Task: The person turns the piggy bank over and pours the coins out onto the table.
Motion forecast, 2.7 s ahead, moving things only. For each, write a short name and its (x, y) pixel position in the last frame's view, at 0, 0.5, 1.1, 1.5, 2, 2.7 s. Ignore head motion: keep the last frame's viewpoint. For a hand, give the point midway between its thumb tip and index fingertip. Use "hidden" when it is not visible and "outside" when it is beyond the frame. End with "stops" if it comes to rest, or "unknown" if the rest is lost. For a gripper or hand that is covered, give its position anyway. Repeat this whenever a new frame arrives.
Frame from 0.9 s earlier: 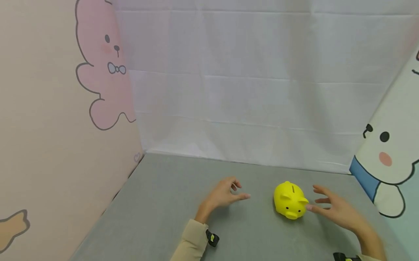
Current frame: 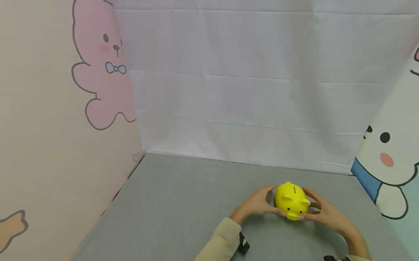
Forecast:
yellow piggy bank: (291, 201) (292, 201) (291, 201) (288, 200) (278, 199) (261, 203)
left hand: (280, 199) (284, 198) (284, 198) (280, 196) (271, 196) (254, 197)
right hand: (300, 201) (299, 201) (298, 201) (294, 199) (284, 197) (267, 201)

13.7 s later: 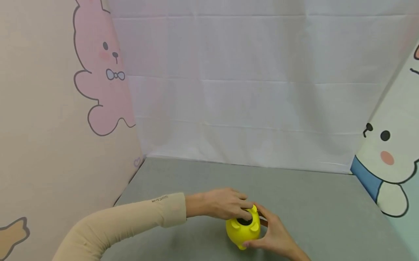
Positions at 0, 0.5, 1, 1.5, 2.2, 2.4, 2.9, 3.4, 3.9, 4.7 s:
round black plug: (245, 219) (244, 222) (243, 224) (246, 222) (245, 222) (247, 217) (239, 191) (220, 185) (204, 188) (183, 188)
left hand: (244, 218) (243, 220) (243, 222) (245, 220) (246, 218) (247, 213) (237, 191) (218, 184) (200, 187) (178, 188)

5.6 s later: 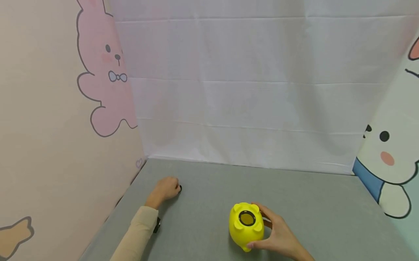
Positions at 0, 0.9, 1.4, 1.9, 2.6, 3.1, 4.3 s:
yellow piggy bank: (247, 226) (246, 226) (249, 223) (249, 223) (244, 222) (246, 220) (246, 214)
left hand: (175, 189) (177, 185) (206, 186) (229, 203) (240, 217) (244, 215) (241, 211)
right hand: (248, 221) (248, 220) (251, 217) (251, 217) (246, 218) (251, 215) (254, 207)

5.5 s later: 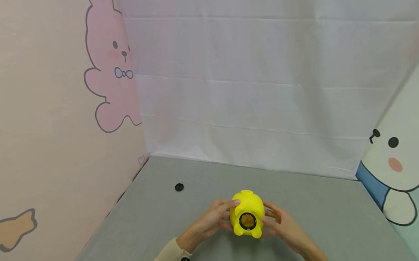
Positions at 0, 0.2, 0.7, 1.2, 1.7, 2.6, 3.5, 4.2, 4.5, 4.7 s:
right hand: (259, 207) (259, 207) (254, 210) (256, 207) (256, 208) (253, 212) (253, 210) stops

